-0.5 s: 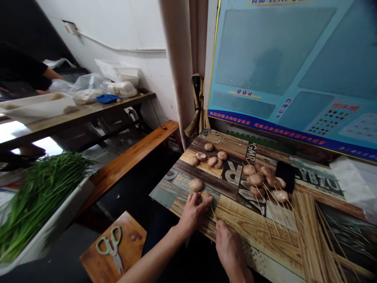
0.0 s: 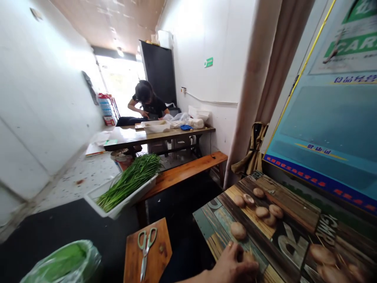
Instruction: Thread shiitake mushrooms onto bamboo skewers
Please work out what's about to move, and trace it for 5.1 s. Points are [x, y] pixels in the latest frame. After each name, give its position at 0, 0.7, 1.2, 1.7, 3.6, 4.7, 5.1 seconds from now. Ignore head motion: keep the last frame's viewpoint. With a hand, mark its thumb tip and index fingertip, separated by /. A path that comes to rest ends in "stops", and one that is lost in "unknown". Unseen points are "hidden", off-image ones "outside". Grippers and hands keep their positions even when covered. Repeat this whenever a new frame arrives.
brown shiitake mushroom: [238, 230] [243, 237] stops
left hand: [261, 276]/[255, 262] [240, 244]/[242, 231] [242, 245]/[244, 232] [249, 254]/[251, 235] [244, 269]/[249, 260] unknown

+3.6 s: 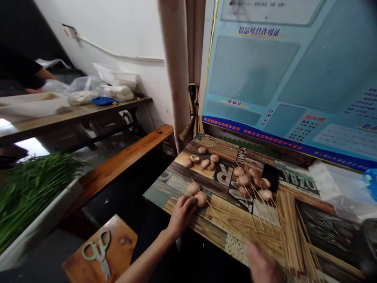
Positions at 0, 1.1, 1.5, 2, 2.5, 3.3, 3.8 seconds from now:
thin bamboo skewer: hidden [208, 224] [205, 216] [205, 214] [203, 211] [201, 207] hidden
right hand: [255, 250]/[242, 243] [220, 241]/[213, 244] [216, 228]/[210, 233] [219, 229]/[212, 232] [212, 217]/[204, 219] [207, 212]/[202, 214] unknown

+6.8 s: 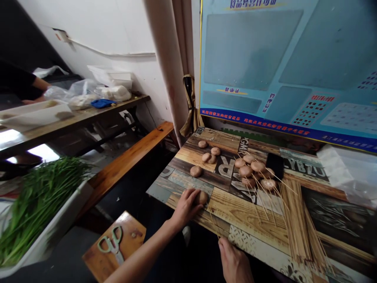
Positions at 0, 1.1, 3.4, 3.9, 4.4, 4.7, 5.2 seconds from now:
brown shiitake mushroom: [201, 197] [201, 197] [196, 193] [195, 182] [200, 195] stops
brown shiitake mushroom: [196, 171] [196, 170] [191, 182] [187, 180] [194, 184] stops
thin bamboo skewer: [213, 221] [208, 204] [204, 199] [207, 201] [211, 203] [210, 201] [211, 204]
left hand: [201, 204]/[201, 190] [197, 177]/[196, 166] [190, 183]/[191, 175] [203, 187]/[200, 178] [192, 193]/[196, 185] [194, 197]/[197, 187] [197, 199]/[201, 190]
right hand: [221, 243]/[216, 243] [217, 215]/[210, 218] [294, 196]/[285, 194] unknown

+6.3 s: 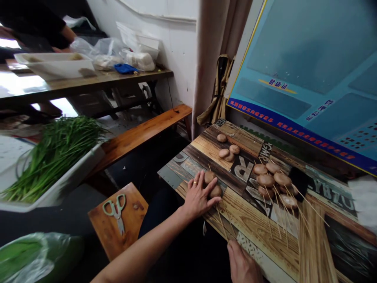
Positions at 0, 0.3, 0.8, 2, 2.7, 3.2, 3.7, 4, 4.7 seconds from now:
brown shiitake mushroom: [215, 191] [215, 190] [215, 190] [252, 172] stops
brown shiitake mushroom: [209, 178] [209, 177] [208, 178] [246, 162] stops
brown shiitake mushroom: [224, 153] [224, 153] [224, 153] [224, 153] [224, 153] [224, 153] [224, 153] [224, 153] [222, 167]
brown shiitake mushroom: [230, 157] [230, 157] [230, 157] [233, 164] [222, 183] [213, 197] [215, 199] [214, 198] [226, 204]
thin bamboo skewer: [223, 204] [223, 202] [221, 202] [257, 191] stops
thin bamboo skewer: [222, 223] [221, 217] [216, 205] hidden hidden hidden hidden hidden hidden
thin bamboo skewer: hidden hidden hidden hidden hidden hidden [221, 221] [219, 217] [232, 214]
left hand: [219, 199]/[216, 178] [218, 196]/[216, 179] [218, 195]/[216, 178] [231, 155]/[232, 154] [218, 195]/[218, 183] [213, 206]/[213, 188] [214, 205]/[216, 191] [213, 204]/[219, 196] [218, 174]/[222, 161]
right hand: [231, 246]/[227, 242] [231, 240]/[225, 235] [224, 215]/[216, 218] unknown

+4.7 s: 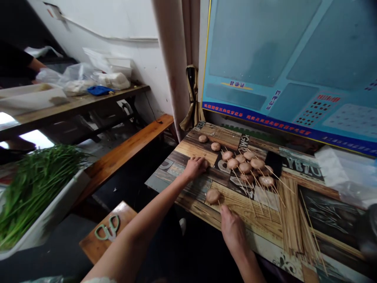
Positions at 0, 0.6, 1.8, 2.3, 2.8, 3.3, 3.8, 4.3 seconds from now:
brown shiitake mushroom: [204, 164] [200, 179] [195, 179] [202, 180] [199, 179] stops
brown shiitake mushroom: [213, 196] [207, 200] [201, 191] stops
thin bamboo skewer: [219, 204] [214, 208] [208, 201] [210, 204] stops
thin bamboo skewer: hidden hidden hidden hidden [319, 214] [211, 216] [210, 213] [207, 207]
left hand: [204, 172]/[206, 159] [200, 184]/[200, 173] [205, 188]/[204, 176] [202, 188]/[203, 177] [196, 194]/[196, 181] [199, 198]/[202, 186] [200, 197]/[205, 190] [201, 196]/[205, 191]
right hand: [226, 210]/[220, 214] [221, 214]/[216, 219] [217, 210]/[212, 216] [296, 211]/[289, 211] [320, 227]/[325, 235] [222, 231]/[217, 237] [221, 230]/[217, 237] [216, 217]/[211, 221]

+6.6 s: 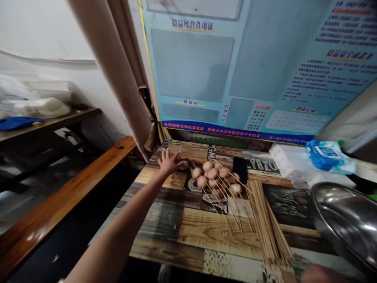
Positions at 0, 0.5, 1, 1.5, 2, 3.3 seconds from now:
brown shiitake mushroom: [170, 160] [169, 169] [168, 182] [166, 197] [169, 201] [167, 205]
brown shiitake mushroom: [183, 165] [179, 184] [174, 209] [173, 218] [172, 220] [177, 225]
thin bamboo skewer: hidden hidden hidden [275, 216] [283, 206] [189, 251]

